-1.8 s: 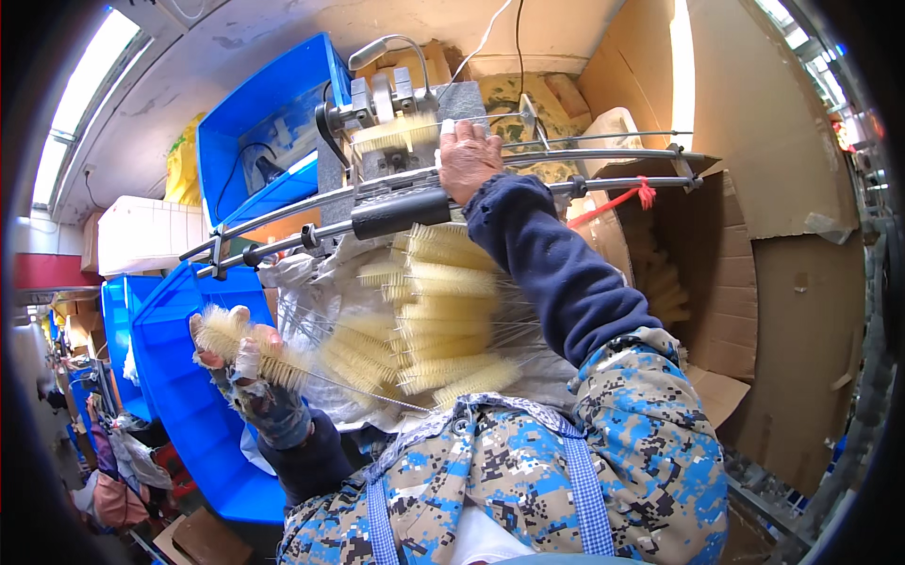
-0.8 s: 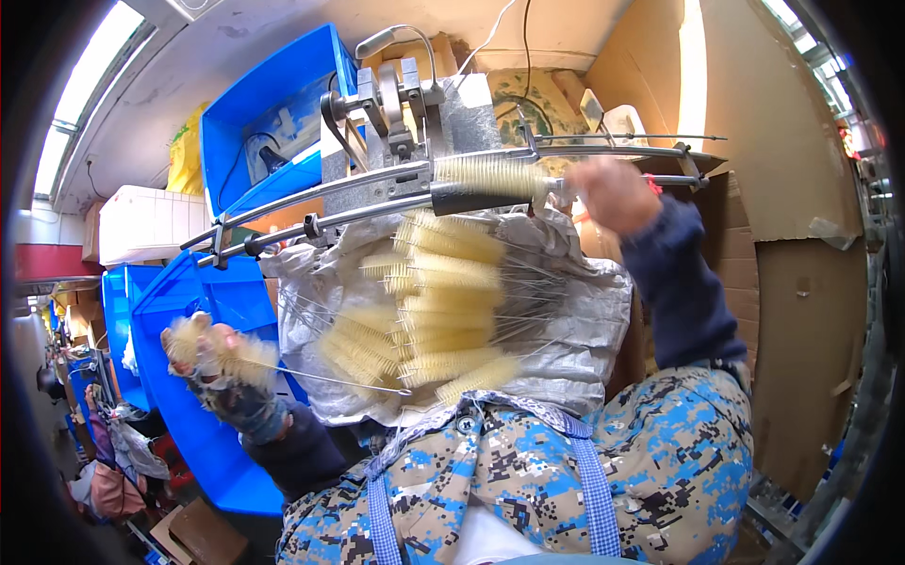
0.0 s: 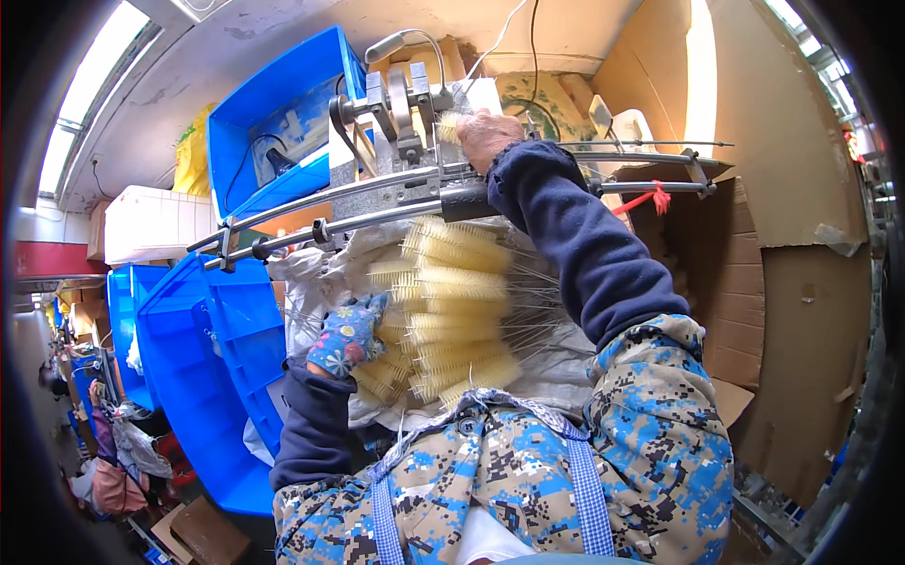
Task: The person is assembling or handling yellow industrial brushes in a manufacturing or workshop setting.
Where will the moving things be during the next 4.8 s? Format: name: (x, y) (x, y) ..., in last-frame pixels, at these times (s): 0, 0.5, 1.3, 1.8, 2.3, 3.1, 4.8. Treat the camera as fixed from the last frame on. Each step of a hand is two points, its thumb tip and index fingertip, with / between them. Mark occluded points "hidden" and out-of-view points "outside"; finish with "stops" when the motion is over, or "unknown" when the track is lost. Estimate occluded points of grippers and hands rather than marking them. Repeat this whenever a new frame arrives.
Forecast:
sliding carriage with black grip: (472, 202) (472, 202) (475, 200) (416, 210) (421, 208) (492, 196) (476, 199)
yellow wire-stem brush: (454, 129) (448, 128) (455, 121) (411, 131) (417, 128) hidden hidden
yellow wire-stem brush: hidden (379, 342) (346, 331) (214, 416) (312, 338) (441, 311) (460, 121)
left hand: (383, 348)/(384, 296) (375, 345)/(381, 302) (331, 330)/(317, 293) (260, 433)/(218, 370) (297, 347)/(293, 321) (441, 351)/(424, 279) (252, 346)/(214, 304)
right hand: (481, 139)/(474, 134) (471, 137)/(466, 135) (519, 147)/(520, 119) (470, 153)/(472, 137) (478, 150)/(481, 138) (422, 362)/(400, 309) (518, 147)/(525, 116)

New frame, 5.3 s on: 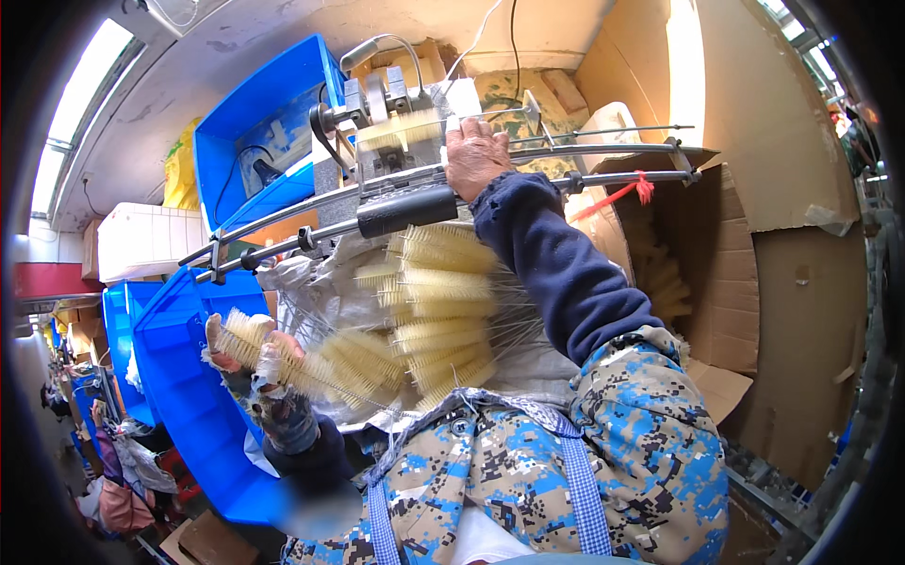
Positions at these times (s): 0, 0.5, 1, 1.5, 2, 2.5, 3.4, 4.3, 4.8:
sliding carriage with black grip: (407, 210) (352, 227) (449, 202) (449, 202) (449, 202) (449, 202) (438, 204) (384, 219) (451, 202)
yellow wire-stem brush: (400, 131) (355, 146) (455, 123) hidden hidden hidden hidden hidden hidden
yellow wire-stem brush: (273, 355) (286, 354) (262, 348) (375, 327) (425, 133) (427, 130) (427, 126) (379, 137) (457, 125)
yellow wire-stem brush: hidden hidden hidden hidden (376, 360) (338, 355) (371, 334) (343, 343) (277, 335)
left hand: (235, 370)/(219, 316) (263, 365)/(224, 325) (234, 348)/(206, 330) (380, 349)/(317, 293) (358, 363)/(360, 326) (348, 367)/(327, 325) (372, 368)/(349, 325) (334, 354)/(342, 333) (276, 361)/(266, 330)
right hand: (458, 153)/(457, 135) (416, 164)/(417, 145) (537, 123)/(530, 117) (392, 363)/(365, 334) (452, 140)/(451, 137) (452, 137)/(448, 135) (484, 154)/(486, 126) (451, 155)/(451, 142) (557, 138)/(546, 137)

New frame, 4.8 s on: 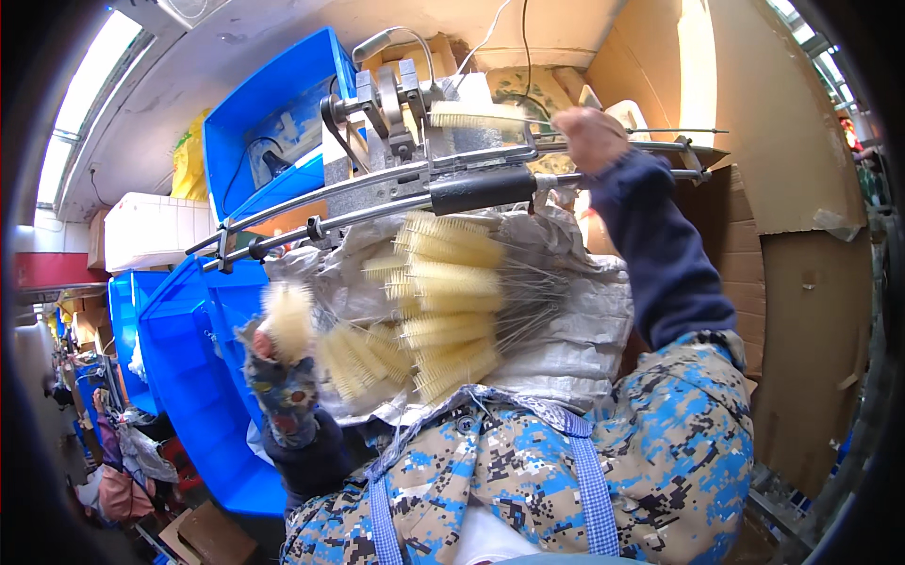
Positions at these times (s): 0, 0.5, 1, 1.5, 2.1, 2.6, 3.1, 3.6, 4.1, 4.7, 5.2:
sliding carriage with black grip: (482, 191) (482, 191) (482, 191) (482, 191) (473, 191) (411, 204) (405, 206) (487, 189) stops
yellow wire-stem brush: (288, 318) (487, 252) (446, 119) (440, 118) (453, 114) (407, 124) (403, 126) (488, 120) hidden hidden hidden
yellow wire-stem brush: hidden hidden (366, 340) (372, 336) (349, 348) (360, 338) (358, 344) (302, 334) (428, 312) (522, 196) (447, 120)
left hand: (286, 344)/(278, 313) (391, 369)/(389, 325) (336, 355)/(335, 323) (345, 349)/(347, 324) (328, 360)/(337, 333) (365, 368)/(339, 333) (364, 374)/(335, 337) (310, 355)/(297, 325) (417, 344)/(409, 315) (375, 345)/(369, 303) (346, 352)/(338, 309)
right hand: (576, 135)/(566, 134) (478, 254)/(454, 255) (470, 130)/(467, 130) (463, 121)/(458, 120) (516, 141)/(518, 109) (466, 147)/(467, 128) (472, 146)/(470, 130) (585, 138)/(572, 134) (434, 311)/(403, 295) (507, 190)/(494, 172) (460, 127)/(456, 121)

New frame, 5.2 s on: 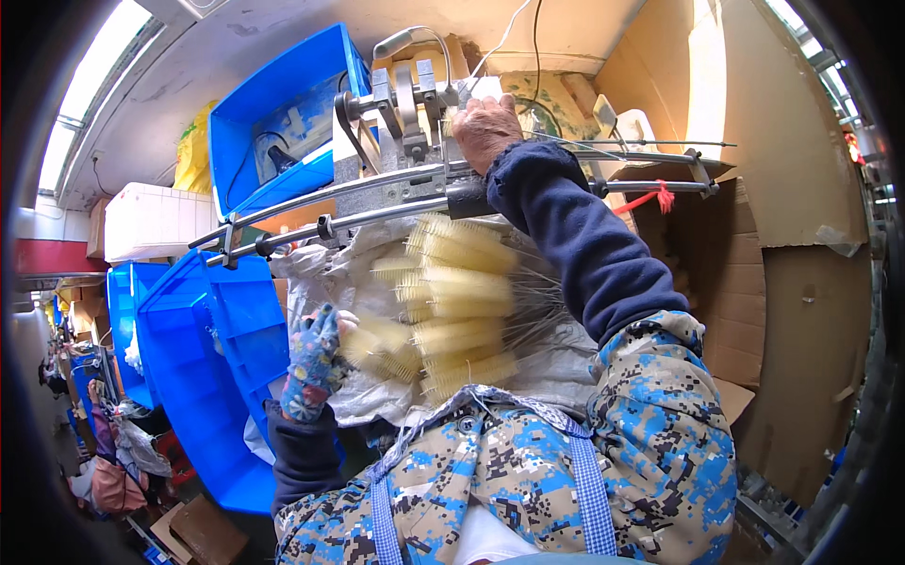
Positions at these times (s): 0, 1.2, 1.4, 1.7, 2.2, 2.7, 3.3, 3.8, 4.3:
sliding carriage with black grip: (474, 199) (489, 197) (476, 197) (443, 202) (389, 212) (469, 199) (503, 196) stops
yellow wire-stem brush: (455, 124) (472, 117) (461, 119) (434, 122) (389, 131) (460, 119) (476, 343) (456, 336) (456, 336)
yellow wire-stem brush: (371, 346) (384, 354) (408, 354) (399, 358) (394, 361) (350, 343) (252, 325) (497, 142) (454, 125)
yellow wire-stem brush: hidden hidden hidden hidden hidden hidden hidden (383, 334) (351, 350)
left hand: (349, 354)/(342, 310) (398, 387)/(383, 336) (407, 392)/(394, 340) (400, 395)/(390, 342) (395, 397)/(375, 346) (355, 368)/(344, 338) (281, 339)/(283, 311) (361, 343)/(370, 304) (358, 348)/(348, 318)
right hand: (471, 131)/(467, 125) (535, 142)/(537, 107) (523, 149)/(523, 123) unknown

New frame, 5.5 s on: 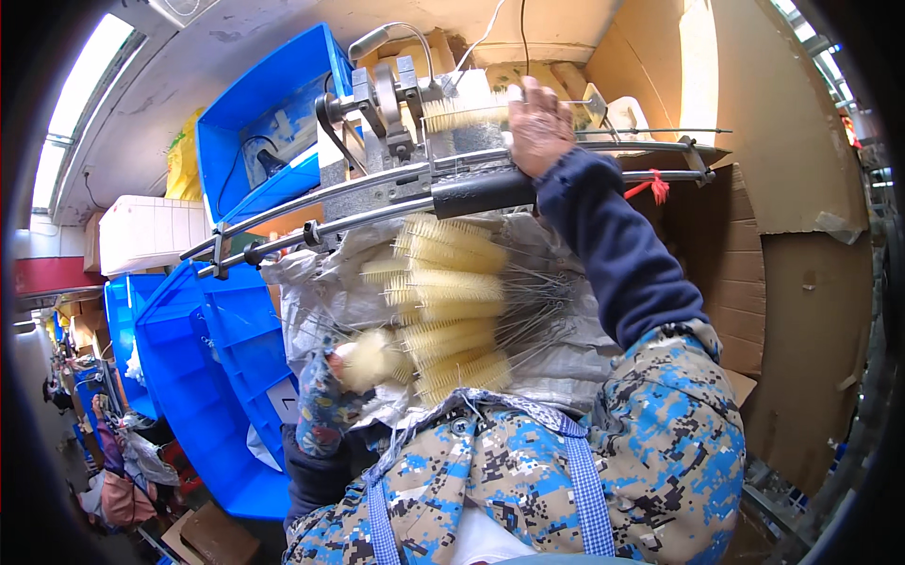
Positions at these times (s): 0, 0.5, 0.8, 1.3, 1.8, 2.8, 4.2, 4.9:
sliding carriage with black grip: (482, 194) (435, 205) (381, 215) (451, 198) (483, 193) (483, 193) (422, 207) (428, 205)
yellow wire-stem brush: (467, 112) (421, 119) (374, 132) (438, 115) (480, 304) hidden hidden hidden
yellow wire-stem brush: (366, 359) (380, 355) (379, 362) (348, 357) (253, 355) (435, 122) (413, 122) (419, 121)
yellow wire-stem brush: hidden hidden hidden hidden (372, 359) (373, 357) (410, 355) (389, 343)
left hand: (378, 376)/(364, 345) (388, 373)/(377, 341) (385, 380)/(375, 347) (350, 369)/(336, 338) (253, 365)/(264, 326) (339, 359)/(339, 325) (352, 381)/(352, 379) (341, 380)/(344, 376)
right hand: (512, 127)/(515, 96) (486, 142)/(484, 123) (437, 153)/(439, 131) (507, 125)/(506, 112) (540, 293)/(527, 253) (462, 132)/(457, 130) (475, 145)/(476, 124) (479, 141)/(480, 127)

